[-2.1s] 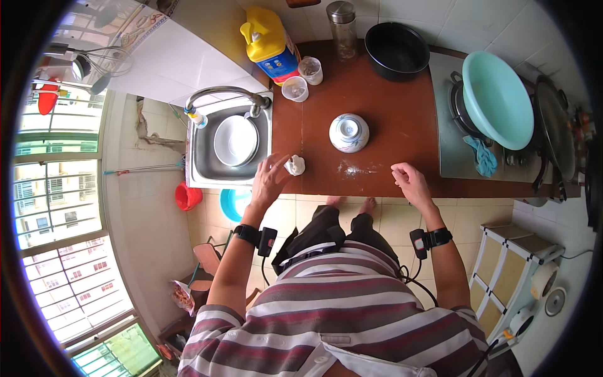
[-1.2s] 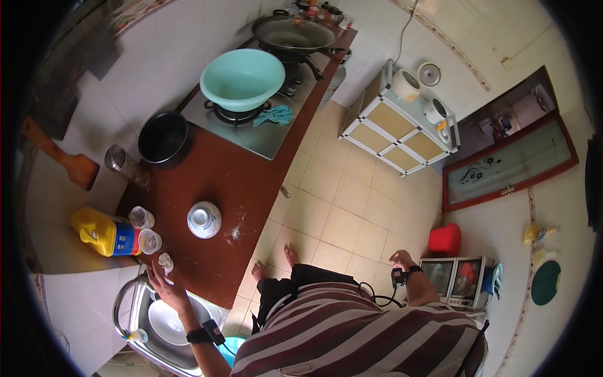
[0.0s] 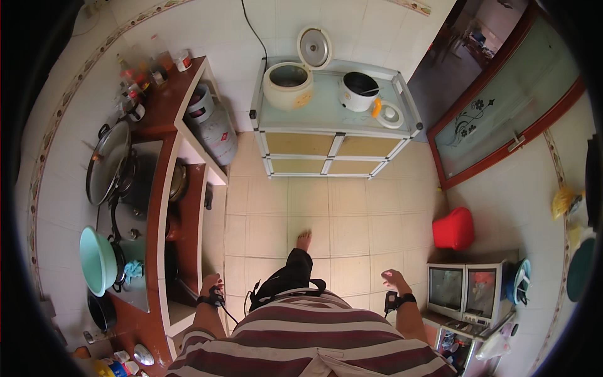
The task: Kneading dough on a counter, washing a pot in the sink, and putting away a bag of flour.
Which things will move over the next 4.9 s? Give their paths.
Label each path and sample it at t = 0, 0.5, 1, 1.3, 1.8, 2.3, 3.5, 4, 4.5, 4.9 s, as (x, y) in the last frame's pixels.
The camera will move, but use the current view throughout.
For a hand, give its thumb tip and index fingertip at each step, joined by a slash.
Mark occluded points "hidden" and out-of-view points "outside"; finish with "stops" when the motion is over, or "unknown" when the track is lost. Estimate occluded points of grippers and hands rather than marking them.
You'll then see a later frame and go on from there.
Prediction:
white pot with black interior and orange handle: (359, 91) (359, 91) (359, 91) (357, 90) (355, 93) (355, 102) outside outside outside outside
long metal spoon: (369, 90) (369, 90) (364, 92) (366, 80) (374, 75) (369, 74) (236, 332) outside outside outside
left hand: (219, 275)/(220, 280) (323, 144)/(320, 149) (371, 114)/(361, 126) (373, 99)/(372, 113) (363, 108)/(369, 117) (357, 126)/(363, 139) outside/(341, 373) outside outside outside
right hand: (382, 276)/(384, 277) (410, 162)/(410, 162) (372, 99)/(375, 98) (380, 92)/(382, 93) (390, 87)/(392, 89) (374, 80)/(375, 80) (207, 303)/(214, 298) outside outside outside

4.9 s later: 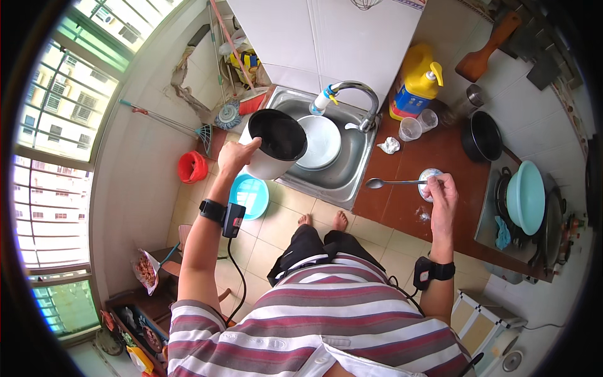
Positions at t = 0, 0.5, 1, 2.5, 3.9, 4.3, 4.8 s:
white pot with black interior and orange handle: (274, 141) (284, 128) (293, 121) (306, 127) (301, 130) (314, 135) (309, 136)
long metal spoon: (396, 183) (397, 177) (417, 176) (454, 193) stops
dish brush with white and orange handle: hidden hidden outside hidden hidden (344, 148) (324, 143)
chrome faucet lever: (352, 126) (352, 126) (352, 126) (369, 134) (370, 129) stops
left hand: (259, 138)/(249, 159) (282, 115)/(261, 126) (304, 116)/(287, 108) (283, 134)/(279, 149) (298, 133)/(292, 147) (292, 139)/(285, 155) (292, 140)/(285, 155)
right hand: (434, 177)/(432, 182) (432, 178)/(429, 184) (450, 198)/(445, 200) (364, 143)/(366, 135) outside (340, 150)/(341, 147) (321, 141)/(321, 141)

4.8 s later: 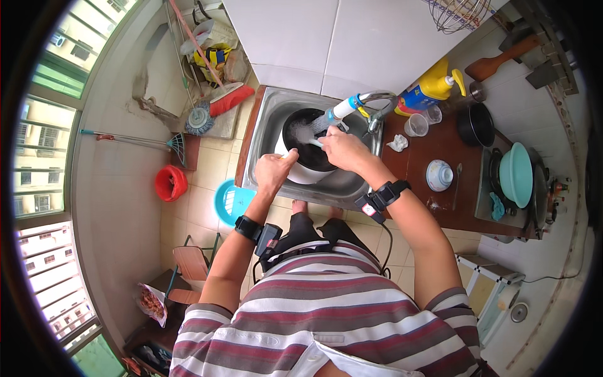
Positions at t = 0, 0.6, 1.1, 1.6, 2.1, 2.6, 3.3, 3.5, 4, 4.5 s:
white pot with black interior and orange handle: (310, 143) (307, 145) (281, 129) (291, 125) (308, 140) (316, 150) (308, 140) (317, 145) (297, 130) (277, 105)
dish brush with white and orange handle: (317, 142) (330, 149) (349, 141) (354, 136) (359, 142) (338, 134) (325, 159) (324, 143) (365, 169) (365, 175)
left hand: (295, 152)/(286, 167) (287, 147)/(277, 166) (300, 128)/(274, 127) (301, 124)/(274, 123) (284, 143)/(269, 160) (295, 149)/(283, 165) (288, 146)/(278, 164) (295, 147)/(281, 162) (296, 119)/(269, 126) (304, 114)/(289, 103)
right hand: (329, 151)/(327, 149) (342, 156)/(339, 150) (347, 147)/(350, 150) (352, 142)/(351, 143) (366, 149)/(365, 142) (352, 149)/(348, 135) (338, 157)/(339, 162) (334, 149)/(331, 147) (370, 178)/(371, 171) (369, 187)/(371, 179)

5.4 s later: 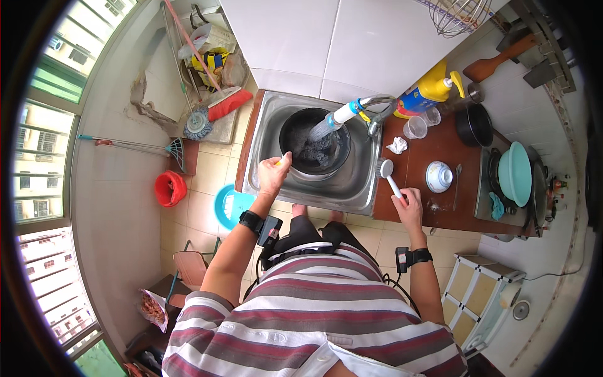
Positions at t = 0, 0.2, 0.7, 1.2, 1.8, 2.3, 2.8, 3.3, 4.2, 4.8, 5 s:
white pot with black interior and orange handle: (315, 142) (313, 141) (312, 140) (310, 141) (308, 143) (306, 142) (305, 143) (298, 145) (336, 221) (449, 316) (462, 324)
chrome faucet lever: (373, 129) (373, 129) (373, 129) (373, 129) (373, 129) (373, 129) (368, 139) (360, 136) (364, 139) hidden hidden
left hand: (291, 153)/(288, 171) (291, 153)/(290, 172) (291, 153)/(290, 171) (288, 156)/(287, 173) (287, 159)/(284, 176) (288, 159)/(285, 176) (286, 158)/(279, 177) (277, 161)/(271, 180) (293, 220)/(281, 230) (435, 293)/(413, 296) (456, 301)/(439, 303)
right hand: (395, 198)/(401, 193) (391, 203)/(397, 198) (398, 201)/(405, 195) (359, 162)/(366, 154) (362, 143)/(365, 141) (362, 145)/(366, 143) (362, 143)/(364, 140) (362, 136)/(361, 135) (389, 275)/(387, 276) (395, 340)/(399, 337) (414, 343)/(419, 339)

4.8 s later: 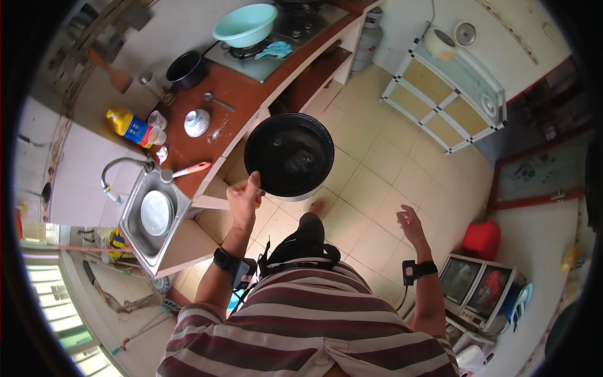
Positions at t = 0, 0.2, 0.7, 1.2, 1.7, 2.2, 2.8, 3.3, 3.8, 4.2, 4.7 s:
white pot with black interior and orange handle: (289, 156) (370, 122) (458, 83) (483, 76) (480, 71) (479, 68) (480, 73) stops
teal cloth: (275, 50) (275, 50) (275, 50) (275, 50) (275, 50) (275, 50) (275, 50) (275, 50) (275, 50) (261, 64) (344, 124)
left hand: (255, 170)/(258, 196) (315, 132)/(306, 159) (420, 95)/(412, 108) (458, 82)/(453, 93) (462, 80)/(455, 88) (462, 79)/(458, 88) (430, 83)/(421, 82) (358, 156)/(346, 169) (343, 213)/(337, 221) (360, 196)/(353, 208) (335, 126)/(314, 138)
right hand: (399, 216)/(402, 207) (409, 195)/(410, 185) (431, 271)/(431, 274) (438, 269)/(434, 272) (479, 237)/(475, 242) (484, 227)/(480, 232) (481, 174)/(483, 178) (423, 110)/(423, 111) (302, 73)/(294, 64) (263, 68)/(262, 61) (321, 139)/(315, 130)

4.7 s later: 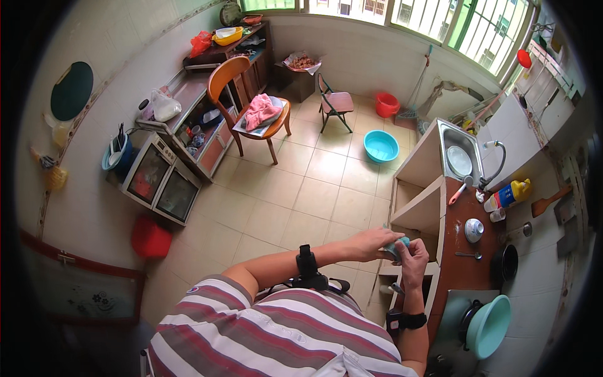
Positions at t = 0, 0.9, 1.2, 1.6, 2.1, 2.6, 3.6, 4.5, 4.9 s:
teal cloth: (399, 247) (353, 196) (356, 236) (348, 188) (430, 303) (455, 339) hidden hidden hidden
left hand: (393, 260)/(406, 239) (367, 197)/(366, 195) (372, 227)/(375, 219) (352, 190)/(355, 183) (358, 235)/(351, 235) (246, 239)/(243, 238) (251, 233)/(247, 233) (181, 197)/(181, 201) (163, 149)/(161, 151)
right hand: (400, 242)/(405, 250) (377, 207)/(374, 212) (374, 202)/(371, 195) (394, 218)/(375, 220) (430, 300)/(435, 305) (424, 277)/(423, 279) (395, 191)/(395, 196) (233, 132)/(234, 130) (187, 108)/(188, 106)

